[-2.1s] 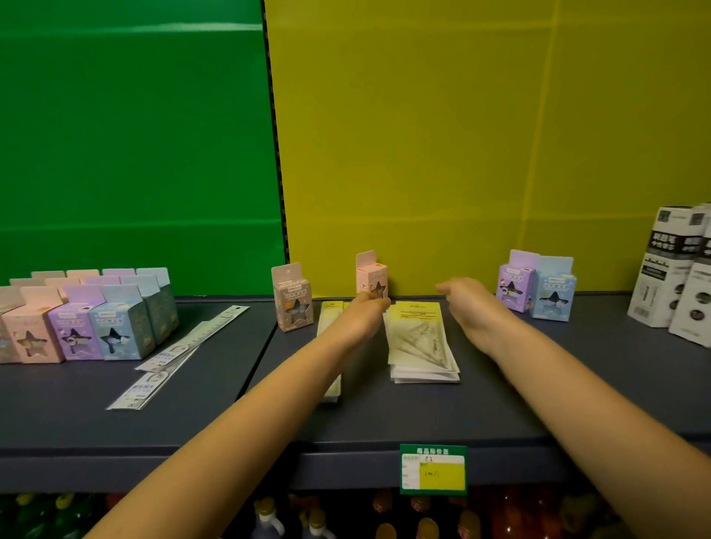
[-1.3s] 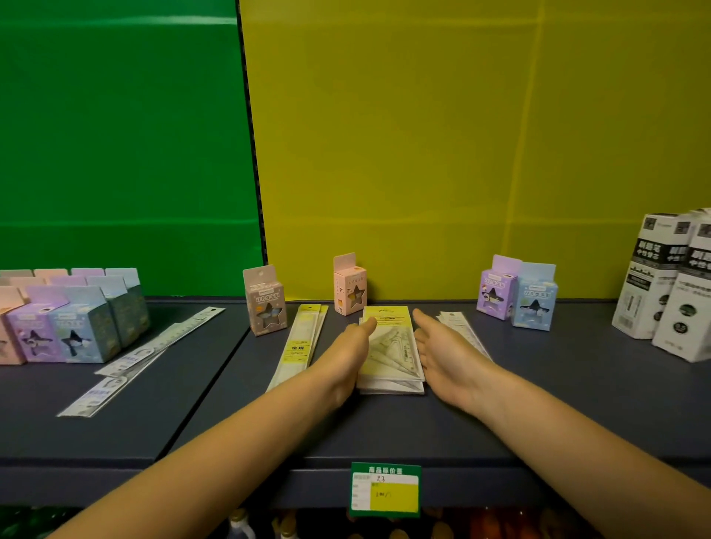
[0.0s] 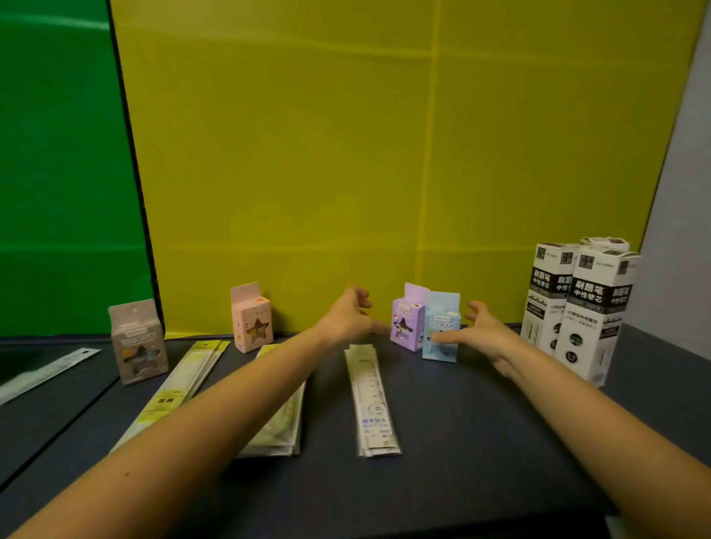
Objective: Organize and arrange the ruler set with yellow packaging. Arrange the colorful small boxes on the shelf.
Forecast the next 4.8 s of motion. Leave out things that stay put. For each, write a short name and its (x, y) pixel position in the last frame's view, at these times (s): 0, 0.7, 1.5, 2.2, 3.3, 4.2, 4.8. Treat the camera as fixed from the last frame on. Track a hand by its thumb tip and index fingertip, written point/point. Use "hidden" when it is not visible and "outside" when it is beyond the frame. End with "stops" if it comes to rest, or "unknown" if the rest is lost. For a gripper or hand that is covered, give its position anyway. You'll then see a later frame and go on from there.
purple star-window box: (409, 320) (411, 300) outside outside outside outside outside
blue star-window box: (441, 329) (474, 299) outside outside outside stops
short ruler in white packaging: (42, 376) (42, 376) (42, 376) (42, 376) hidden (37, 378) (24, 421)
left hand: (390, 327)/(368, 297) (423, 306)/(415, 284) outside outside outside outside outside
right hand: (432, 341)/(463, 304) (467, 308)/(469, 279) outside outside outside outside/(25, 391) outside

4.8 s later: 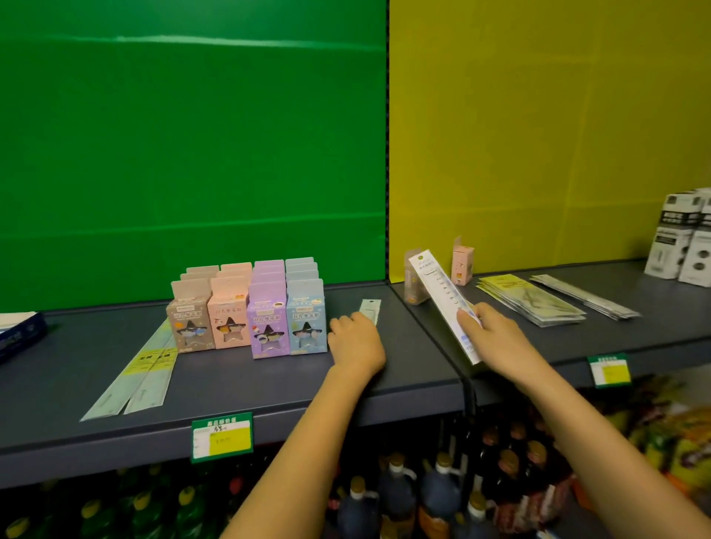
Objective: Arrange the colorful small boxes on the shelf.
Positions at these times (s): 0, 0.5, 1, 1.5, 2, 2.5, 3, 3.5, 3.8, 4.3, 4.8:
short ruler in white packaging: (447, 306) (500, 293) (613, 274) (597, 292) (610, 304) hidden hidden hidden hidden hidden hidden
short ruler in white packaging: (368, 315) (381, 324) (523, 265) (597, 259) (602, 282) (590, 295) (571, 298) (600, 292) stops
stack of triangle ruler sets in yellow packaging: (529, 299) (529, 299) (529, 299) (529, 299) (529, 299) (529, 299) (529, 299) (529, 299) (529, 299) (529, 299) (548, 295)
left hand: (367, 336)/(351, 318) (386, 336)/(363, 327) (507, 279)/(524, 279) (589, 270)/(593, 272) (598, 285)/(581, 278) (582, 272)/(547, 272) (563, 266)/(540, 277) (574, 278)/(559, 286) (563, 266)/(540, 276) (561, 255)/(556, 256) (532, 271)/(516, 284)
right hand: (459, 308)/(464, 325) (513, 296)/(520, 317) (621, 278)/(617, 290) (605, 289)/(626, 301) (609, 286)/(633, 305) (595, 285)/(579, 292) (584, 277)/(566, 283) (610, 267)/(579, 279) (615, 254)/(587, 270) (594, 244)/(575, 244) (545, 270)/(521, 283)

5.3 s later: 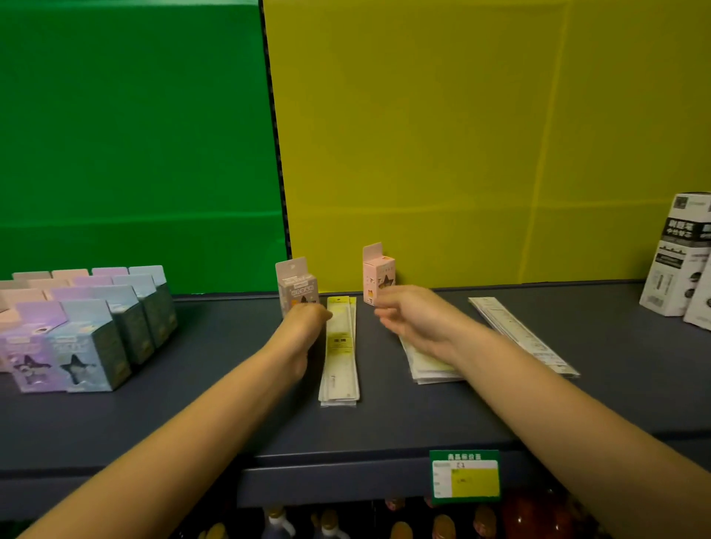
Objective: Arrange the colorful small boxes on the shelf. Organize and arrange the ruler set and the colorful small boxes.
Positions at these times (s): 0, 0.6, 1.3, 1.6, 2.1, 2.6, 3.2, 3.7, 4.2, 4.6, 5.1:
brown star-window box: (297, 287) (297, 287) (297, 287) (301, 295) (169, 269) outside outside outside outside outside outside
pink star-window box: (379, 275) (379, 275) (379, 275) (379, 274) (320, 236) (87, 279) outside outside outside outside outside
left hand: (332, 316)/(325, 308) (334, 335)/(331, 322) (303, 299)/(257, 254) (308, 299)/(290, 277) (179, 275)/(158, 250) outside outside outside outside outside outside
right hand: (375, 305)/(375, 294) (353, 327)/(358, 317) (394, 272)/(399, 240) (385, 288)/(378, 255) (323, 246)/(322, 218) (73, 292)/(96, 256) outside outside outside outside outside

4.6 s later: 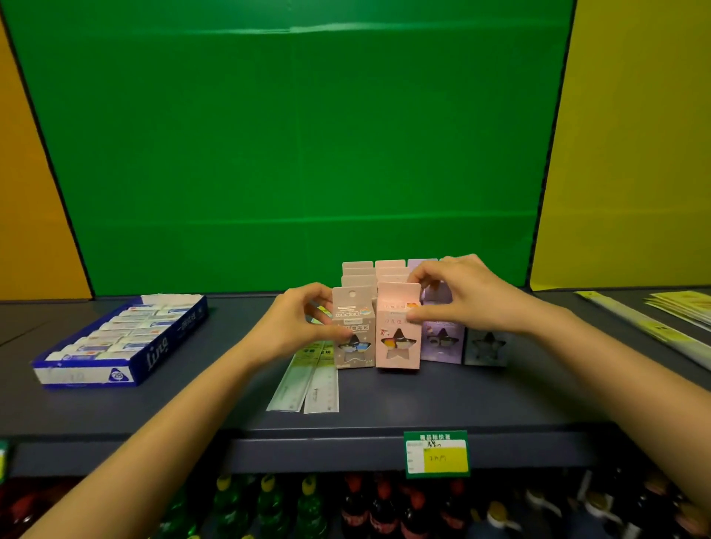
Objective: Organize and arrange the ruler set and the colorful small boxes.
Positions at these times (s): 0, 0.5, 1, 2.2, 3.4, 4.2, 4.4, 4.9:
long ruler with yellow label: (298, 372) (298, 372) (298, 372) (292, 357) (185, 338) (372, 291) (545, 318) outside
long ruler with yellow label: (323, 374) (323, 374) (323, 374) (323, 374) (259, 357) (502, 290) (708, 325) outside
left hand: (354, 334)/(348, 308) (363, 333)/(357, 306) (342, 273)/(361, 282) (296, 375)/(265, 388) (192, 356)/(198, 354) (350, 330)/(364, 346) (530, 362)/(561, 374) outside
right hand: (402, 314)/(403, 286) (409, 307)/(402, 274) (514, 277)/(481, 282) (312, 377)/(316, 377) (257, 382)/(292, 372) (555, 330)/(562, 360) outside outside

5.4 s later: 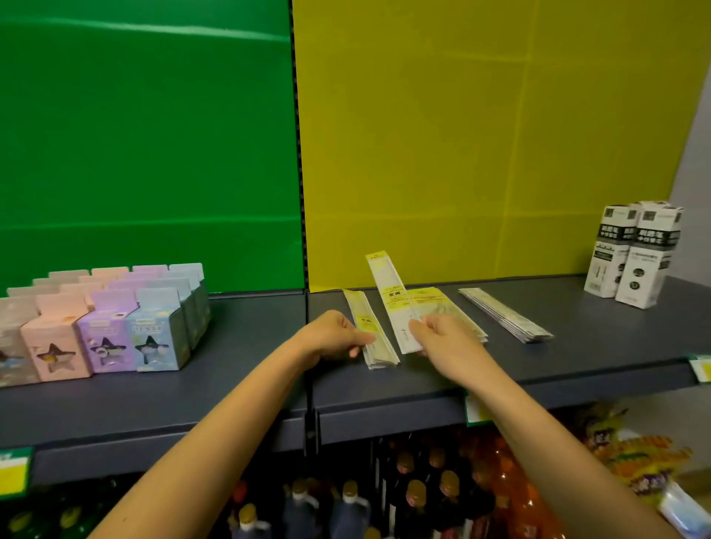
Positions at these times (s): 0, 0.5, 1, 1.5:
long ruler with yellow label: (394, 301) (373, 325) stops
left hand: (379, 335)/(355, 354) (366, 334)/(354, 348) (372, 314)/(366, 319) (384, 308)/(374, 303)
right hand: (410, 316)/(425, 342) (395, 327)/(399, 336) (380, 326)/(379, 324) (407, 309)/(405, 292)

